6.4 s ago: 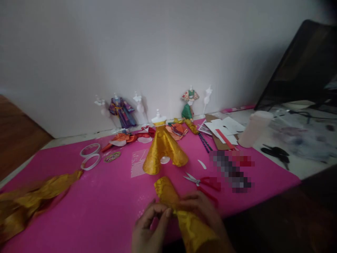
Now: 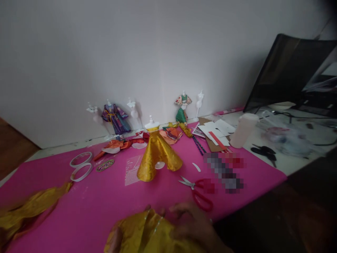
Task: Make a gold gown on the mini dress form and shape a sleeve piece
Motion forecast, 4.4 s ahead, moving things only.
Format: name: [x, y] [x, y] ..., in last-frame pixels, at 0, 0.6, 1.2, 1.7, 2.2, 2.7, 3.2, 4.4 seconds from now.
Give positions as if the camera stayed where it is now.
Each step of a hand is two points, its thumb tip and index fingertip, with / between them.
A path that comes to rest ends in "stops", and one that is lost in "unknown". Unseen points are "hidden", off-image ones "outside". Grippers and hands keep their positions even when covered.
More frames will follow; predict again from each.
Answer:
gold satin sleeve piece with beaded trim: [150, 232] [133, 237] [139, 225] [135, 237] [141, 248] [156, 252] [160, 252] outside
right hand: [172, 236]/[169, 214] [183, 227]/[176, 221] [171, 251]/[160, 252] [173, 246]/[163, 247] [162, 247]/[155, 247] [166, 240]/[169, 252] [165, 236]/[170, 248] [165, 239]/outside

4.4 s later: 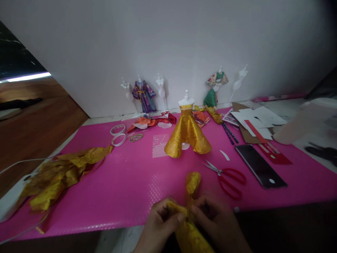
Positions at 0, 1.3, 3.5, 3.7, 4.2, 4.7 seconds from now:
gold satin sleeve piece with beaded trim: [189, 216] [191, 218] [189, 208] [190, 210] [188, 206] [189, 203]
left hand: [185, 215]/[181, 218] [184, 218]/[181, 222] [187, 221]/[183, 227] [189, 220]/[184, 229] [187, 221]/[180, 228] [186, 219]/[184, 227]
right hand: [191, 206]/[197, 218] [188, 210]/[191, 222] [195, 217]/[194, 224] [196, 212]/[195, 222] [197, 215]/[196, 221] [197, 215]/[196, 219]

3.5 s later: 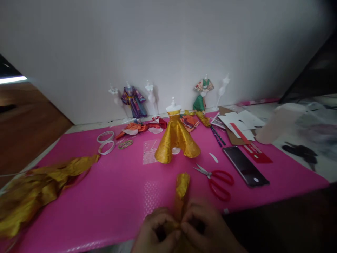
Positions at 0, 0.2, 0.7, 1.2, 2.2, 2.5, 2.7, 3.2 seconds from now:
left hand: [177, 231]/[174, 238] [179, 229]/[174, 240] [177, 231]/[171, 240] [177, 229]/[174, 238] [176, 225]/[174, 229] [176, 224]/[173, 233] [171, 221]/[170, 213] [169, 224]/[182, 227]
right hand: [185, 226]/[185, 233] [186, 221]/[186, 231] [187, 223]/[186, 230] [187, 224]/[186, 227] [186, 216]/[190, 228] [186, 221]/[186, 228] [187, 217]/[192, 227] [187, 214]/[190, 222]

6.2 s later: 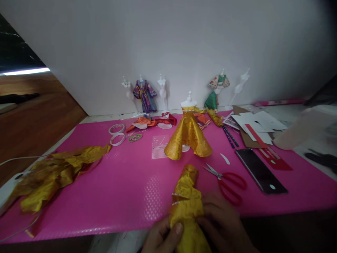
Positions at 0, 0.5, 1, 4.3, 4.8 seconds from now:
gold satin sleeve piece with beaded trim: [187, 209] [186, 209] [183, 207] [182, 198] [189, 206]
right hand: [199, 215]/[196, 221] [201, 212]/[200, 218] [198, 223]/[198, 226] [192, 226]/[187, 219] [201, 213]/[196, 205]

